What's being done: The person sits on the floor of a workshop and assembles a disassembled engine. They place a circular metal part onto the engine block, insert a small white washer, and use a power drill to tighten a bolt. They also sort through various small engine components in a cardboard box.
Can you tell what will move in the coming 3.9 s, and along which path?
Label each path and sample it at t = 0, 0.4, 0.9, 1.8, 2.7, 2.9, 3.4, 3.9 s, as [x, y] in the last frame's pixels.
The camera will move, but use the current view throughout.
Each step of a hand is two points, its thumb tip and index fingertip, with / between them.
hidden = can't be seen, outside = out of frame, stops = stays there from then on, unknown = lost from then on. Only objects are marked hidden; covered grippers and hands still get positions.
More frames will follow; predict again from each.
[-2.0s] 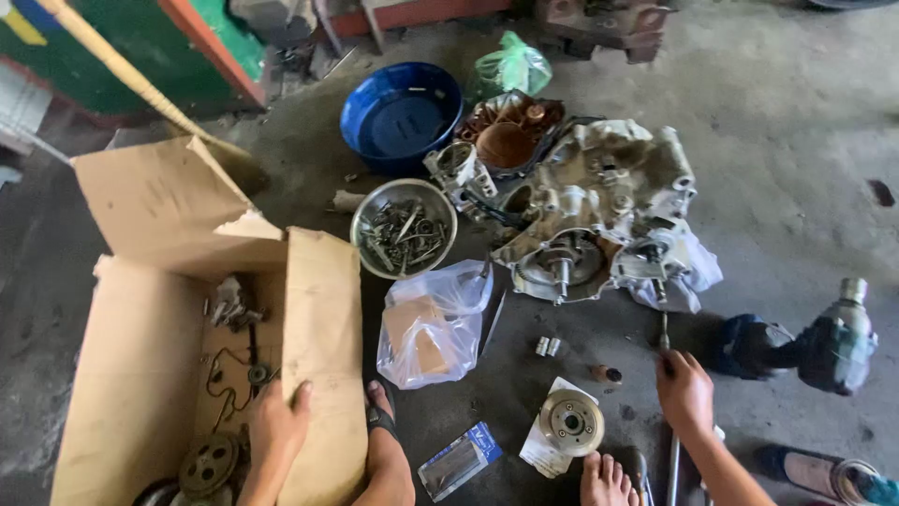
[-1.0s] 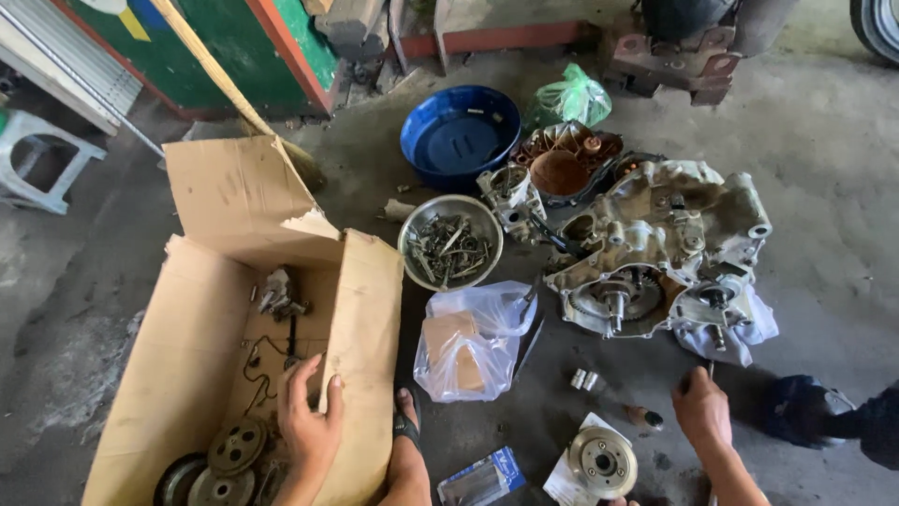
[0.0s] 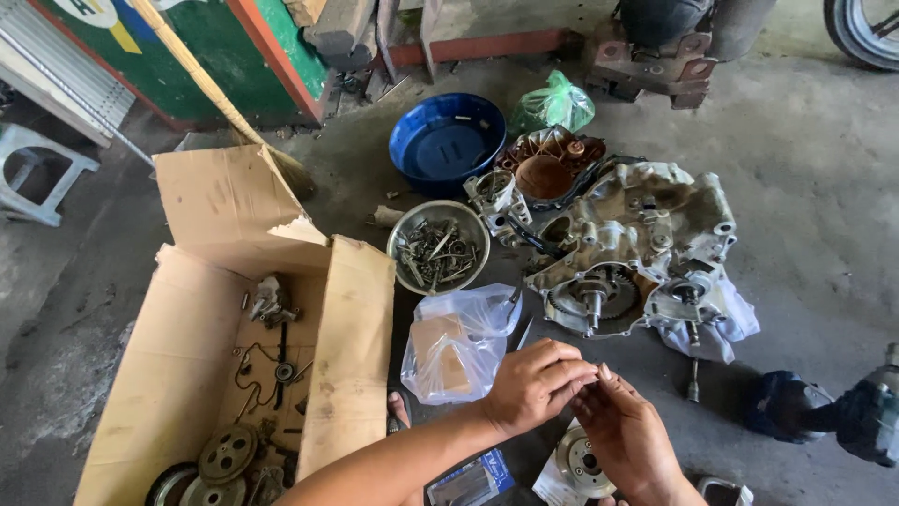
tiny metal key: [597, 372] [592, 314] [590, 306] [593, 307] hidden hidden hidden hidden
left hand: [588, 379]/[591, 368] [586, 321]/[585, 312] [582, 312]/[583, 304] [578, 331]/[588, 303] [583, 345]/[587, 305] [570, 350]/[574, 314] [535, 421]/[539, 384] [543, 432]/[546, 412]
right hand: [611, 372]/[594, 372] [622, 376]/[606, 373] [633, 355]/[619, 355] [609, 334]/[607, 316] [625, 378]/[625, 359] [610, 448]/[615, 427] [563, 492]/[594, 416] outside/[588, 423]

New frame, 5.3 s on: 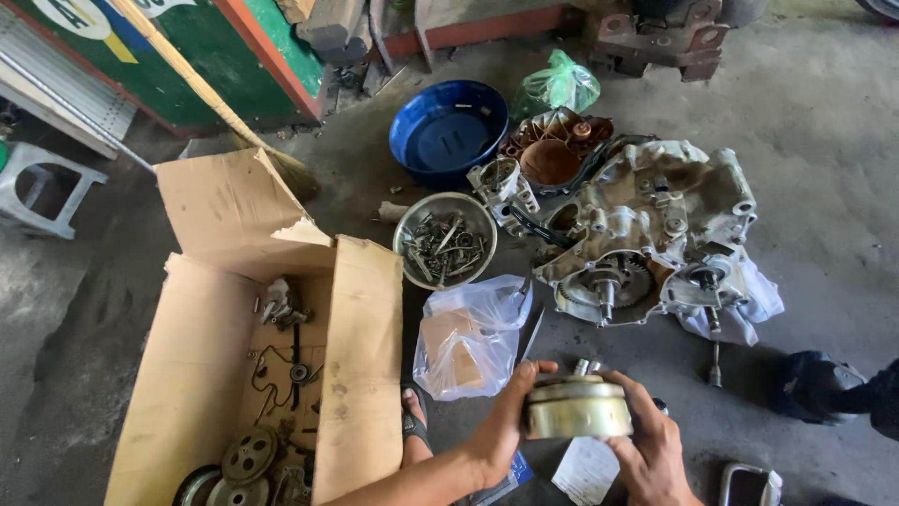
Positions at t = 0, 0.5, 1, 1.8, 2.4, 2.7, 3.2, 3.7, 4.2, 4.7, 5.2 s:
round metal flywheel rotor: [577, 409] [581, 404] [586, 394] [635, 351] [618, 316] [611, 306] [607, 298] [601, 297] stops
dark timing chain: [525, 285] [525, 285] [525, 285] [525, 285] [523, 266] [520, 265] [467, 245] [501, 259] [516, 259] stops
left hand: [522, 365]/[554, 373] [528, 356]/[549, 380] [535, 349]/[551, 354] [507, 272]/[505, 254] [519, 270]/[527, 250] [514, 267]/[520, 258] [471, 249]/[476, 239] [494, 234]/[512, 237] [530, 261]/[528, 263] [521, 263]/[531, 259] [520, 265]/[530, 262]
right hand: [597, 433]/[608, 377] [594, 397]/[597, 378] [546, 451]/[631, 360] [575, 377]/[677, 334] [562, 341]/[663, 310] [564, 335]/[662, 303] [563, 328]/[661, 296] [563, 328]/[659, 295] [561, 324]/[658, 291] [563, 327]/[658, 289] [570, 322]/[647, 277]

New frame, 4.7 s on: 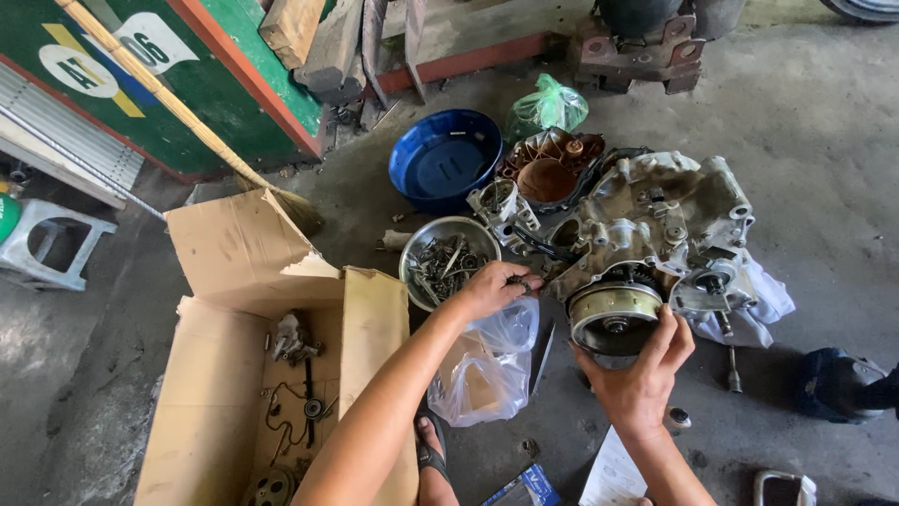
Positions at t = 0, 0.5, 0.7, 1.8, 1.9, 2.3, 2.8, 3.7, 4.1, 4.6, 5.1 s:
dark timing chain: [524, 282] [522, 283] [522, 283] [525, 283] [524, 284] [525, 284] [523, 285] [469, 256] [510, 289] [523, 246] [522, 241]
left hand: [529, 287]/[538, 282] [528, 290]/[537, 285] [528, 290]/[537, 288] [529, 289]/[538, 287] [530, 289]/[536, 288] [531, 288]/[536, 287] [533, 287]/[534, 292] [460, 234]/[480, 238] [496, 287]/[515, 271] [526, 246]/[530, 231] [516, 248]/[533, 222]

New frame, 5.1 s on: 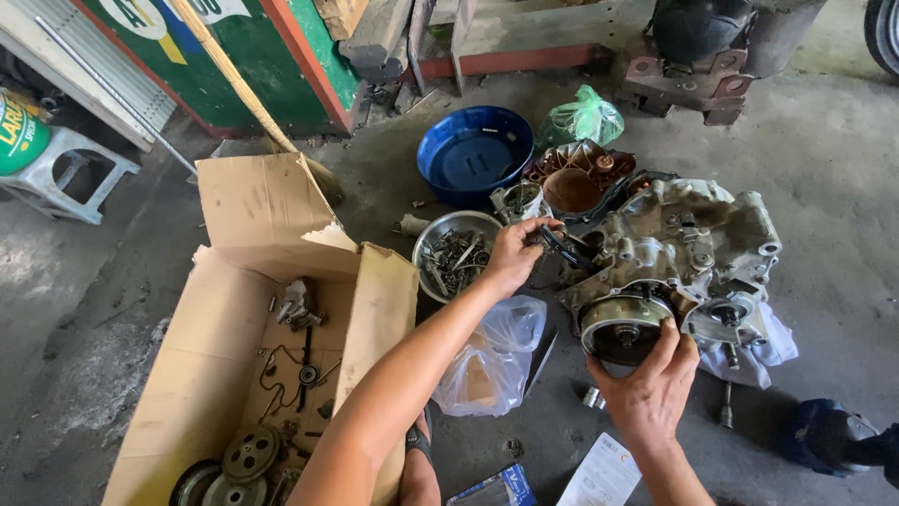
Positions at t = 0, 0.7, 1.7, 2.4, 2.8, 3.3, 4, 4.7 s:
dark timing chain: [546, 243] [546, 245] [546, 242] [545, 242] [545, 243] [545, 243] [540, 246] [498, 280]
left hand: [539, 249]/[560, 227] [541, 249]/[557, 228] [537, 250]/[557, 228] [540, 247]/[555, 227] [539, 250]/[555, 228] [540, 250]/[556, 231] [541, 250]/[554, 232] [492, 276]/[497, 268]

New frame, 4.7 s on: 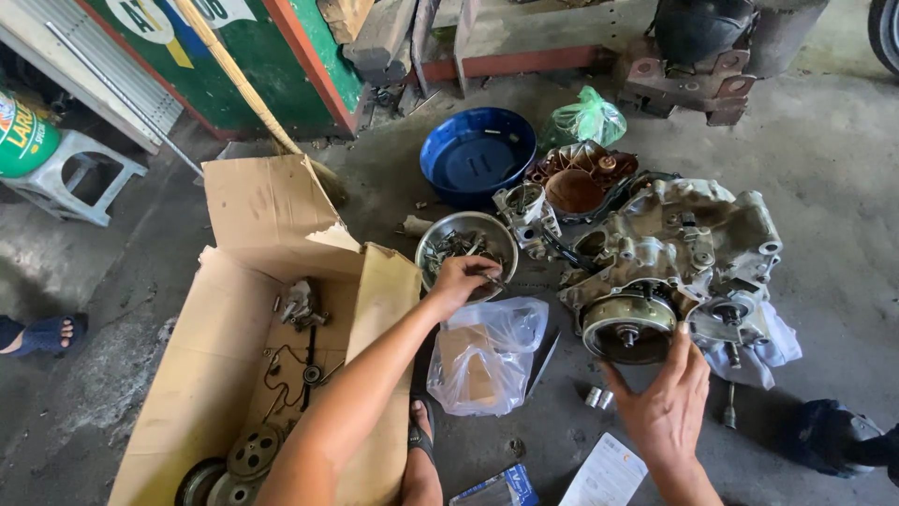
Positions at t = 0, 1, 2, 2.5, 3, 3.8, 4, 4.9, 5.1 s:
dark timing chain: [499, 280] [498, 279] [500, 280] [501, 291] [504, 301] [500, 304] [499, 304] [491, 305] [491, 306]
left hand: [494, 275]/[498, 267] [476, 274]/[484, 265] [471, 274]/[478, 268] [481, 287]/[489, 280] [484, 304]/[489, 297] stops
right hand: [607, 367]/[688, 325] [636, 408]/[691, 373] [634, 422]/[676, 386] [633, 427]/[669, 392] [627, 434]/[659, 398] [624, 439]/[655, 402] stops

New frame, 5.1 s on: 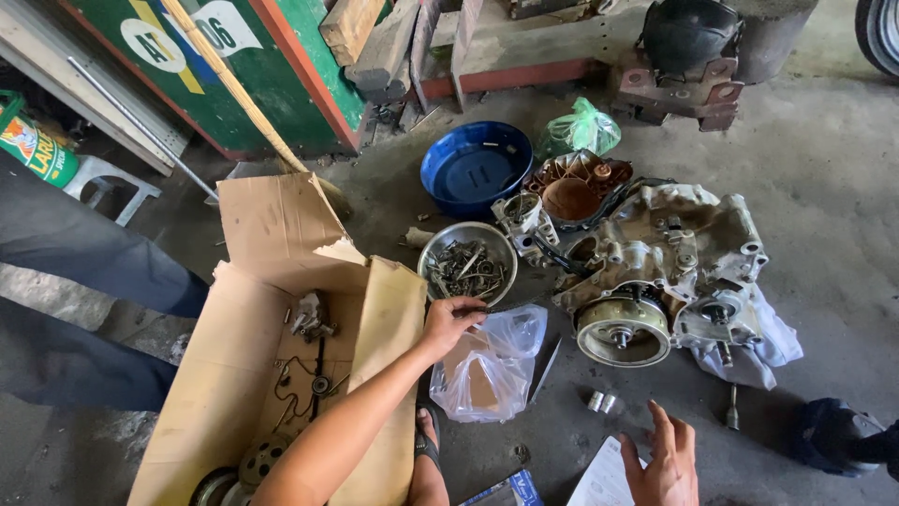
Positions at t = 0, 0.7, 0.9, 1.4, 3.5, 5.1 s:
open cardboard box: [296, 365] [296, 365] [296, 365] [296, 365] [257, 402] [259, 392]
left hand: [481, 315]/[485, 304] [482, 316]/[485, 306] [484, 316]/[486, 308] [461, 321]/[464, 315] [370, 409]/[367, 401] [374, 448]/[379, 422]
right hand: [624, 440]/[654, 402] [624, 440]/[653, 403] [625, 438]/[652, 403] [618, 419]/[624, 397] unknown

